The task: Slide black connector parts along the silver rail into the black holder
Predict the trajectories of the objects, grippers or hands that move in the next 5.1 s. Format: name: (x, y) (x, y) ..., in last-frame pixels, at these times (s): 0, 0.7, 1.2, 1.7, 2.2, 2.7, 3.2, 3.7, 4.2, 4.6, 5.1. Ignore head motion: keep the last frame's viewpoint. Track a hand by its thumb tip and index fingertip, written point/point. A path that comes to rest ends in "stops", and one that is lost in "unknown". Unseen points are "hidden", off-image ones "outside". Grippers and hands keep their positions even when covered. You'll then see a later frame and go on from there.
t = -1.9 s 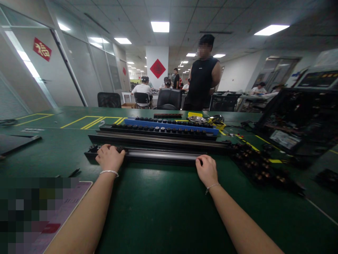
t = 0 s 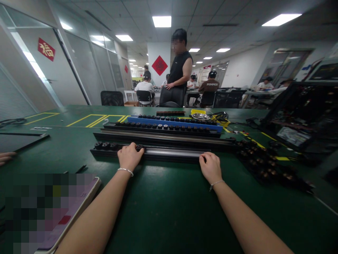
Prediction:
black connector part: (139, 148) (144, 148) (147, 148) (148, 149) (155, 149) (160, 150) (164, 150) (167, 151) (170, 151) (173, 151) (175, 150)
left hand: (143, 149)/(137, 150) (147, 149)/(142, 150) (149, 150)/(145, 150) (150, 150)/(146, 151) (151, 153)/(150, 152) (153, 155)/(154, 153) (156, 159)/(158, 155) (158, 163)/(162, 155) (160, 165)/(165, 156) (162, 165)/(167, 156) (163, 167)/(168, 156)
right hand: (201, 157)/(200, 157) (201, 157)/(199, 157) (201, 157)/(200, 157) (201, 157)/(199, 157) (201, 157)/(199, 157) (201, 157)/(200, 157) (201, 157)/(199, 157) (201, 157)/(199, 157) (199, 157)/(197, 156) (183, 157)/(184, 154) (172, 151)/(176, 150)

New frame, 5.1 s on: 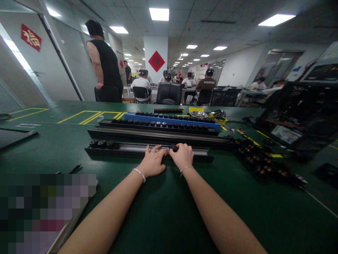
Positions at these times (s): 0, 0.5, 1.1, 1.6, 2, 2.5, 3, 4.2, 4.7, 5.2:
black connector part: (175, 148) (181, 149) (188, 149) (194, 150) (197, 150) (203, 150) (205, 151) (242, 154) hidden hidden
right hand: (172, 149)/(176, 148) (178, 149)/(181, 148) (186, 150)/(188, 149) (191, 151)/(194, 149) (194, 151)/(196, 150) (199, 151)/(202, 149) (202, 151)/(205, 150) (235, 153)/(241, 151) unknown

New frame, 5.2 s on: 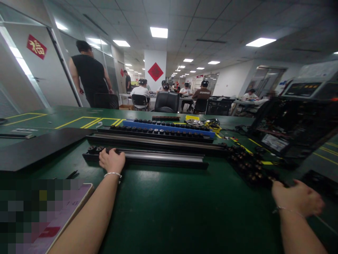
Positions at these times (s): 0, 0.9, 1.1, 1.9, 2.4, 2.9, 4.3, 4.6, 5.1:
black connector part: (118, 152) (121, 152) (123, 153) (132, 153) (134, 154) (135, 154) (138, 153) (140, 153) (145, 153)
left hand: (121, 153)/(116, 150) (125, 153)/(121, 151) (126, 154)/(123, 151) (135, 155)/(132, 151) (137, 155)/(134, 152) (138, 155)/(136, 152) (142, 156)/(140, 152) (143, 157)/(142, 152) (149, 159)/(148, 153)

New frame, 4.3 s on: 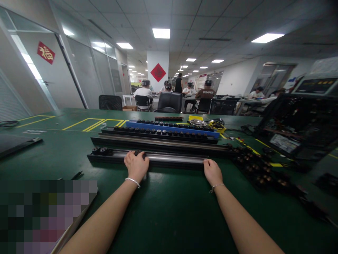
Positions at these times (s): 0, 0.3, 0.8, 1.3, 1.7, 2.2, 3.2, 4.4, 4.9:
black connector part: (141, 155) (143, 155) (148, 154) (151, 154) (154, 155) (158, 155) (163, 156) (170, 155) (172, 156)
left hand: (144, 157)/(143, 153) (146, 158)/(145, 153) (152, 160)/(151, 154) (155, 161)/(155, 155) (158, 163)/(158, 156) (160, 164)/(160, 159) (160, 164)/(160, 156) (161, 168)/(164, 157) (161, 169)/(163, 158)
right hand: (206, 160)/(202, 163) (206, 160)/(202, 163) (206, 160)/(202, 163) (206, 160)/(202, 163) (206, 160)/(202, 163) (206, 160)/(202, 162) (187, 163)/(191, 169) (167, 156)/(170, 153) (170, 156)/(172, 153)

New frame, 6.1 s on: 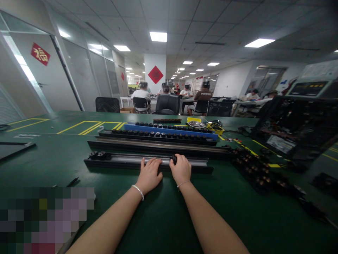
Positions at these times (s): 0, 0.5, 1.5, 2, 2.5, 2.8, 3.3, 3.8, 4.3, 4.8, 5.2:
black connector part: (175, 159) (180, 159) (183, 159) stops
right hand: (173, 160)/(174, 156) (178, 160)/(179, 157) (181, 160)/(183, 157) stops

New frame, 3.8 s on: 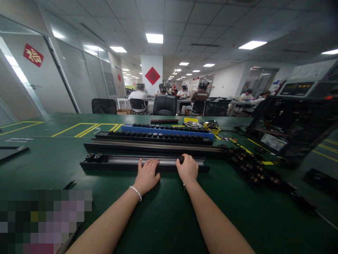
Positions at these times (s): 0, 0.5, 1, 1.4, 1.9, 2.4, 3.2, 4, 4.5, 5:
black connector part: (182, 159) (182, 160) (182, 160) (182, 160) (182, 160) (185, 159) (189, 160) (195, 160) (198, 160) (201, 160)
right hand: (179, 159)/(182, 157) (179, 159)/(182, 157) (179, 159)/(182, 157) (180, 159)/(182, 157) (180, 159)/(182, 157) (182, 159)/(185, 157) (186, 160)/(189, 158) (192, 160)/(195, 158) (195, 160)/(198, 158) (198, 160)/(201, 158)

